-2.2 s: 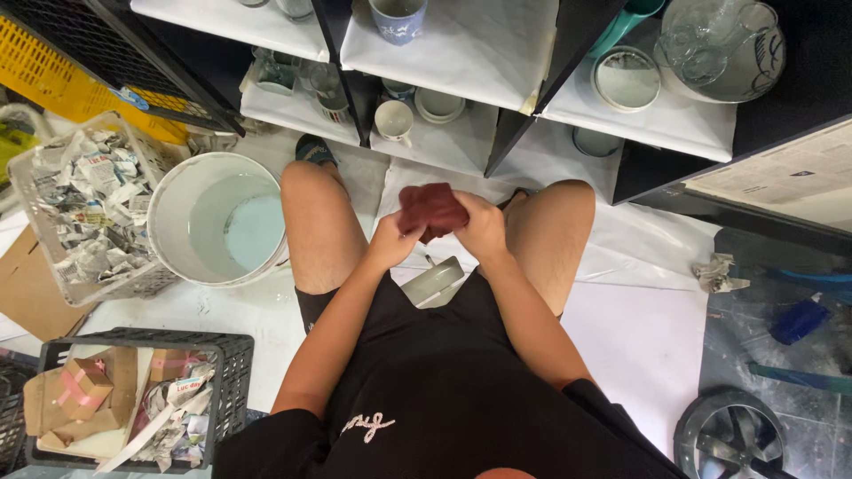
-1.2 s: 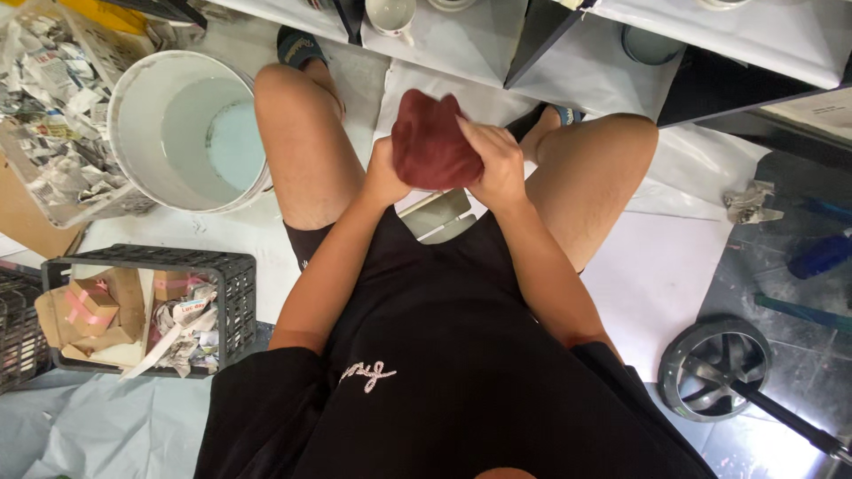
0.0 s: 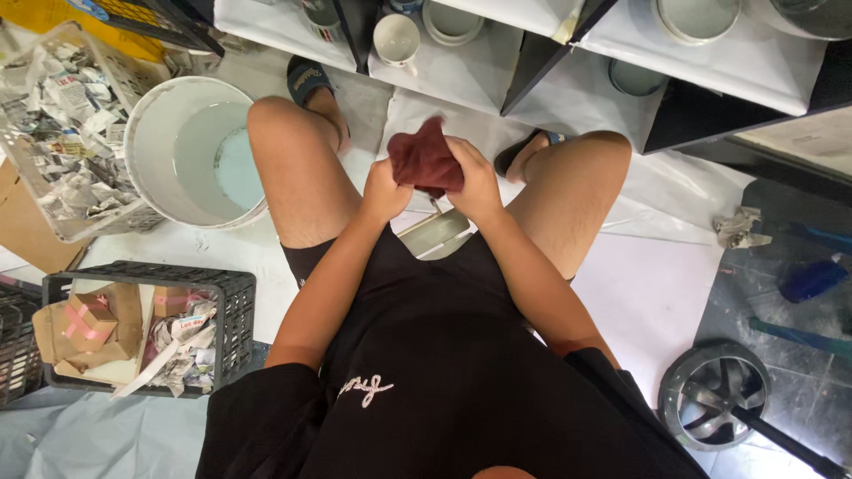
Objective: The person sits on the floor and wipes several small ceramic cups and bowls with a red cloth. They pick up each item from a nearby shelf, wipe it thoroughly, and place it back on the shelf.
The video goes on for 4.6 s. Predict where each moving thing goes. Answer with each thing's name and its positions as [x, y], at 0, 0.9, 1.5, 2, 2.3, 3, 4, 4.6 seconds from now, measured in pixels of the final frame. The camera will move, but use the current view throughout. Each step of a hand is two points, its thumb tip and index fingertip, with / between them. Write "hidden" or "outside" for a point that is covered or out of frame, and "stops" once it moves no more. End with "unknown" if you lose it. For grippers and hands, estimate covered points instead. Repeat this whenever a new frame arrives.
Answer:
red cloth: [425, 160] [394, 142] [368, 123] [411, 149] [431, 154] [433, 142] [409, 131] [437, 160]
left hand: [414, 169]/[413, 161] [380, 143]/[374, 125] [363, 132]/[360, 122] [410, 170]/[410, 161] [428, 177]/[412, 154] [411, 149]/[413, 149] [388, 139]/[393, 137] [422, 166]/[420, 157]
right hand: [444, 175]/[444, 140] [443, 167]/[440, 156] [450, 161]/[471, 116] [438, 162]/[437, 124] [452, 151]/[453, 138] [450, 148]/[460, 136] [472, 144]/[481, 114] [455, 150]/[470, 153]

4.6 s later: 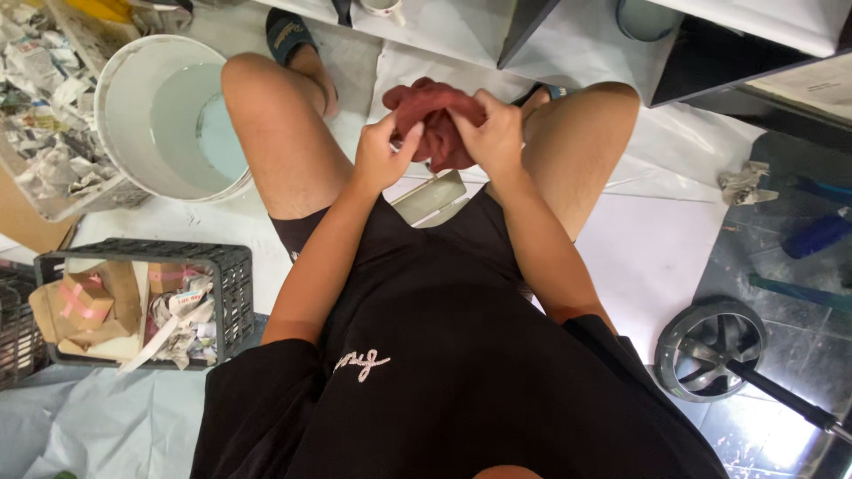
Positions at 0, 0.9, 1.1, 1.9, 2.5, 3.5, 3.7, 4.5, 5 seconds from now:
red cloth: [434, 118] [435, 128] [432, 116] [429, 116] [430, 107] [460, 79] [445, 96] [411, 120] [419, 116]
left hand: [418, 126]/[416, 115] [418, 118]/[409, 110] [417, 123]/[416, 115] [419, 129]/[407, 129] [414, 136]/[416, 132] [418, 134]/[392, 91] [432, 139]/[405, 85] [397, 118]/[386, 115] [402, 124]/[405, 96]
right hand: [454, 107]/[470, 110] [451, 126]/[459, 116] [460, 123]/[462, 109] [465, 118]/[476, 119] [454, 127]/[451, 104] [481, 98]/[475, 77] [466, 110]/[464, 79] [438, 132]/[441, 116] [442, 133]/[438, 110]

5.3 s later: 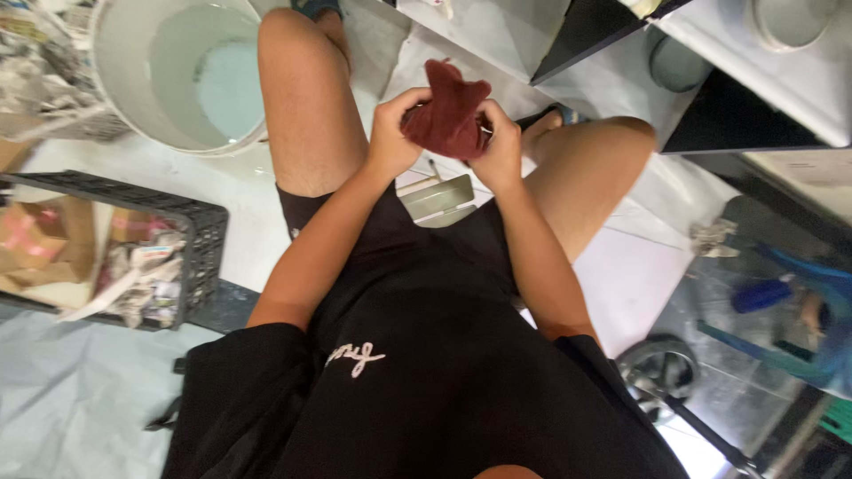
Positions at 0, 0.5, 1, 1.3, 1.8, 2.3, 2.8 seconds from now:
left hand: [434, 119]/[436, 92] [426, 109]/[425, 103] [428, 117]/[420, 113] [423, 107]/[397, 114] [418, 103]/[412, 80] [426, 127]/[428, 85] [423, 110]/[412, 109]
right hand: [457, 128]/[467, 110] [457, 119]/[459, 112] [454, 121]/[456, 103] [455, 113]/[460, 115] [457, 119]/[452, 97] [452, 119]/[461, 116] [467, 125]/[465, 121]

